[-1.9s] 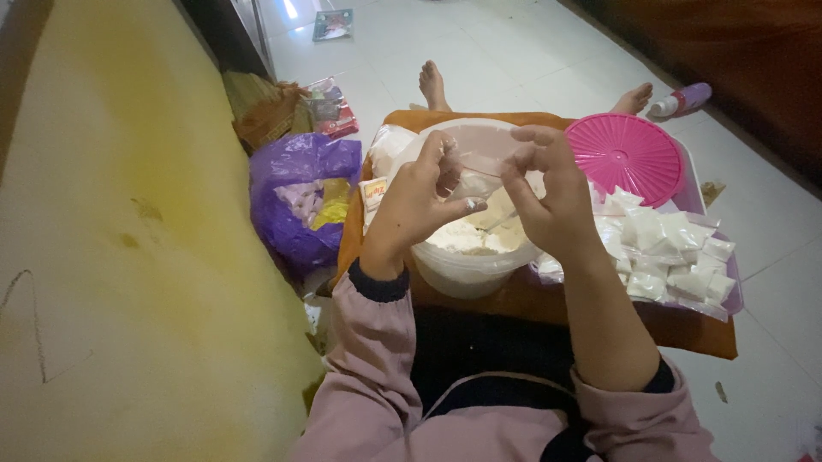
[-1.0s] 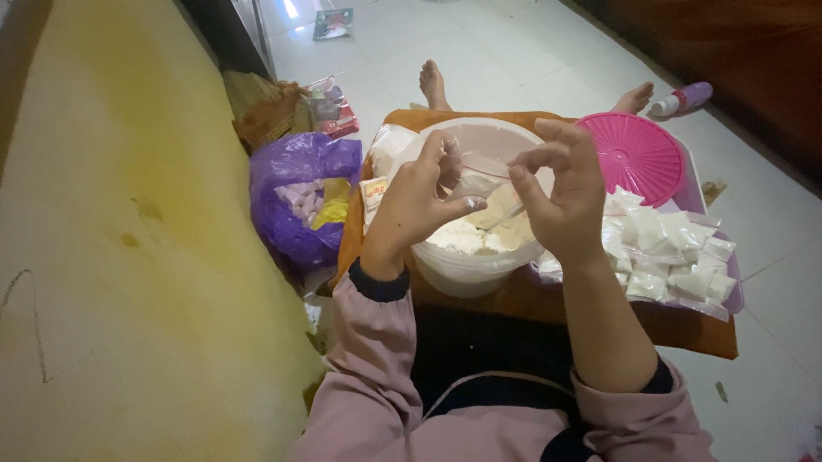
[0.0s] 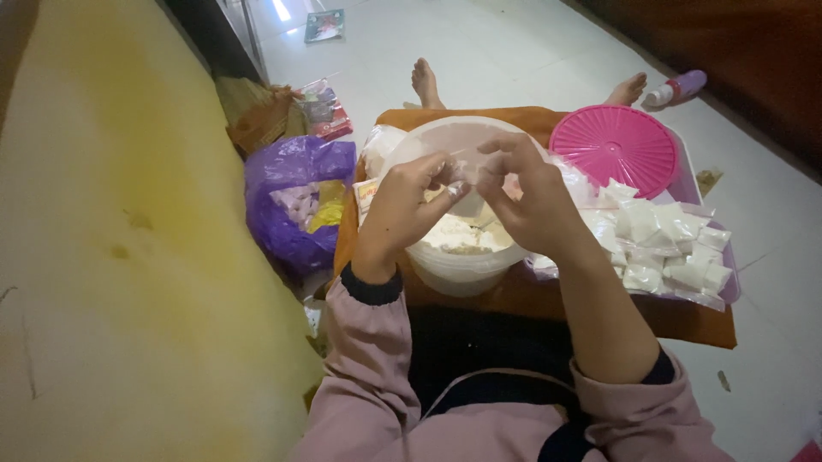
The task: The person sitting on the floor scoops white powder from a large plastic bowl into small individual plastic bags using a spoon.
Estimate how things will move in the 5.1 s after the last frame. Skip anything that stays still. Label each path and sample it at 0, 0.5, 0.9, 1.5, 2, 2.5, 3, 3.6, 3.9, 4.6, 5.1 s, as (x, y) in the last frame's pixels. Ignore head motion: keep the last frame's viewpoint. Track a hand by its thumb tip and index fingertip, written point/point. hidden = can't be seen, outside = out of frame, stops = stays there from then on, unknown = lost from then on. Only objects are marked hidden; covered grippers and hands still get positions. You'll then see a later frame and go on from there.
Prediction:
small clear plastic bag: (467, 190) (463, 191) (456, 195) (472, 184) (632, 187) hidden hidden hidden hidden hidden hidden
left hand: (462, 186)/(455, 182) (461, 184)/(459, 185) (451, 174)/(449, 179) (447, 178)/(438, 184) (438, 187)/(431, 182) (445, 190)/(434, 192) (441, 190)/(434, 195) (439, 184)/(434, 190) (438, 185)/(431, 189) (441, 183)/(433, 188) (443, 177)/(436, 186)
right hand: (478, 182)/(481, 171) (478, 184)/(468, 156) (478, 183)/(469, 169) (490, 170)/(493, 174) (659, 188)/(659, 183) (581, 210)/(586, 206) (579, 162)/(569, 160) (547, 185)/(543, 174) (544, 184)/(541, 168) (539, 184)/(530, 169) (536, 184)/(531, 174)

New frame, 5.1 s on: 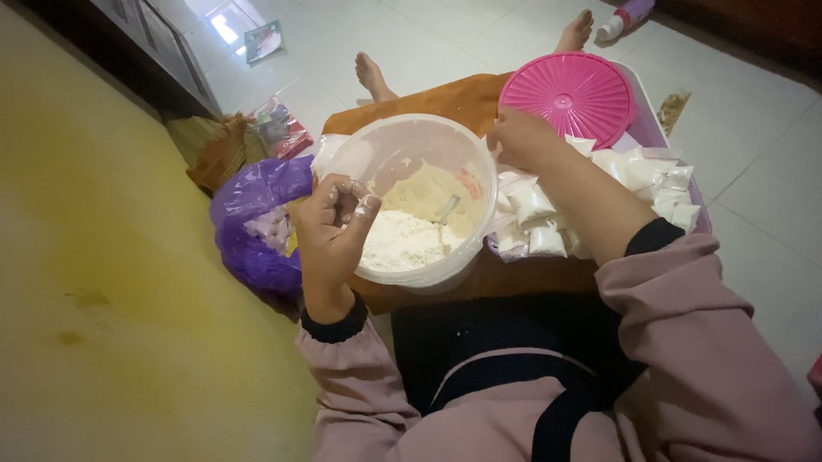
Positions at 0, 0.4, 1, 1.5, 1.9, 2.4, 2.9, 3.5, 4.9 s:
small clear plastic bag: hidden hidden (494, 100) (514, 74) (427, 95) (363, 187) (384, 180) (375, 191) (365, 198)
left hand: (373, 192)/(369, 201) (374, 195)/(370, 202) (373, 197)/(369, 203) (378, 196)/(374, 203) (380, 181)/(374, 176) (352, 162)/(367, 175) (398, 208)/(384, 196) (358, 176)/(358, 170) (352, 173)/(363, 185)
right hand: (500, 158)/(493, 149) (493, 147)/(502, 150) (504, 90)/(499, 95) (530, 67)/(524, 70) (435, 101)/(432, 84) (370, 196)/(381, 203) (404, 163)/(406, 138) (397, 172)/(399, 154) (381, 204)/(391, 207)

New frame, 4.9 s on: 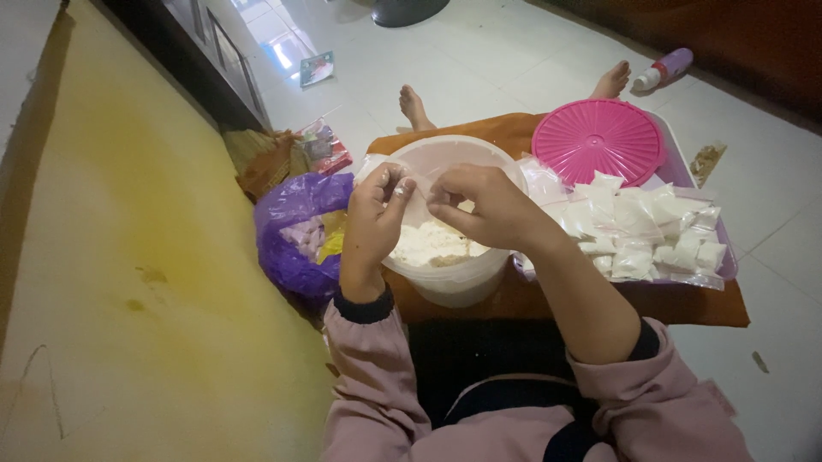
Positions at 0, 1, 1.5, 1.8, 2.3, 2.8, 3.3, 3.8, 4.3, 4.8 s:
small clear plastic bag: (417, 200) (423, 176) (423, 196) (423, 197) (421, 199) (423, 198) (425, 195) (417, 197) stops
long metal spoon: (478, 226) (478, 226) (478, 226) (478, 226) (478, 226) (478, 226) (478, 226) (479, 235) (453, 227) (453, 184)
left hand: (408, 178)/(416, 189) (438, 199)/(404, 149) (443, 209)/(428, 182) (448, 214)/(426, 175) (445, 211)/(423, 191) (440, 214)/(419, 191) (441, 205)/(419, 194) (437, 198)/(415, 193) (435, 206)/(415, 197) (440, 207)/(416, 202)
right hand: (432, 206)/(440, 210) (458, 161)/(452, 185) (433, 194)/(435, 217) (436, 195)/(434, 216) (436, 201)/(427, 212) (446, 186)/(436, 208) (460, 176)/(436, 172) (490, 212)/(491, 209) (465, 227)/(460, 224) (453, 183)/(454, 186)

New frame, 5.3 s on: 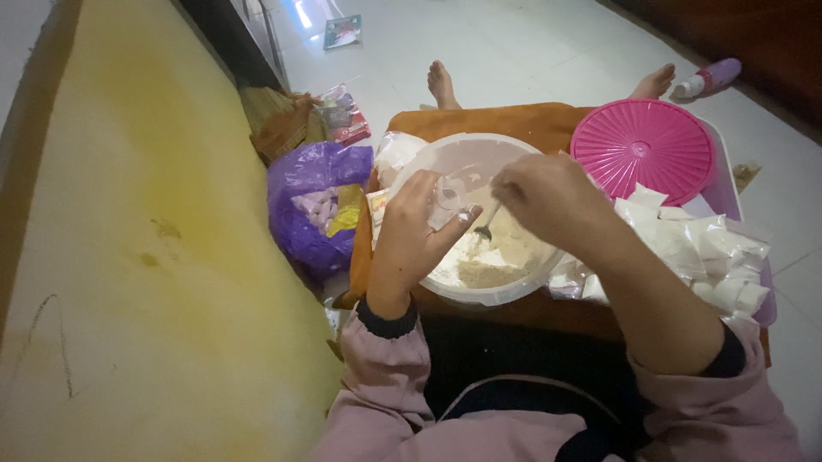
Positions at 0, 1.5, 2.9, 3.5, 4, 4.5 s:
long metal spoon: (492, 217) (502, 186) (518, 190) (492, 178) (488, 204) (501, 185)
left hand: (479, 207)/(450, 199) (481, 214)/(460, 188) (482, 206)/(464, 183) (486, 208)/(460, 191) stops
right hand: (502, 190)/(502, 191) (525, 155)/(527, 153) (576, 180)/(589, 189) (509, 147)/(509, 150) (502, 181)/(498, 175) (527, 150)/(529, 146)

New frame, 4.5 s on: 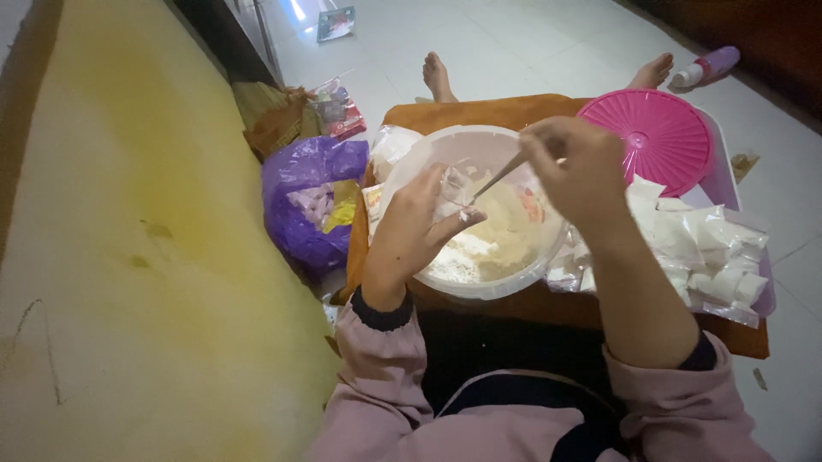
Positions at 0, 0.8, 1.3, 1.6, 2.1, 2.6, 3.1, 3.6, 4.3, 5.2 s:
long metal spoon: (498, 176) (596, 144) (597, 143) (579, 143) (513, 178) (565, 135) (488, 186) (481, 203) (541, 161) (528, 173)
left hand: (485, 210)/(456, 188) (484, 212)/(457, 176) (483, 216)/(461, 176) (483, 216)/(463, 174) (482, 200)/(459, 181) (476, 188)/(448, 190) (471, 194)/(454, 192) (470, 199)/(455, 183) (473, 203)/(450, 174) (480, 213)/(463, 169)
right hand: (524, 140)/(526, 136) (668, 98)/(665, 92) (670, 91)/(669, 88) (662, 87)/(656, 87) (558, 161)/(578, 160) (649, 111)/(655, 127) (504, 149)/(503, 149) (497, 170)/(497, 162) (616, 103)/(613, 103) (581, 143)/(593, 135)

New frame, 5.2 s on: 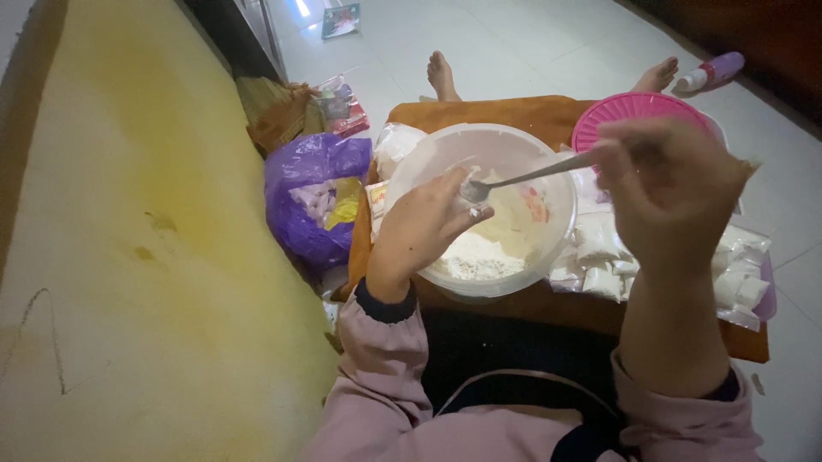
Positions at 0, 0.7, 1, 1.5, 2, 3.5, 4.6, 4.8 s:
long metal spoon: (537, 173) (529, 190) (531, 166) (487, 185) (480, 205) (582, 151) (494, 171) (491, 177)
left hand: (487, 212)/(470, 169) (479, 206)/(469, 171) (475, 192)/(457, 173) (481, 195)/(462, 179) (483, 196)/(459, 188) (487, 214)/(469, 169) (490, 210)/(458, 192) (493, 205)/(458, 192)
right hand: (591, 144)/(604, 137) (580, 192)/(581, 193) (573, 133)/(569, 133) (500, 176)/(491, 177) (496, 172)/(496, 174) (669, 103)/(664, 105) (507, 149)/(506, 159) (502, 163)/(507, 169)

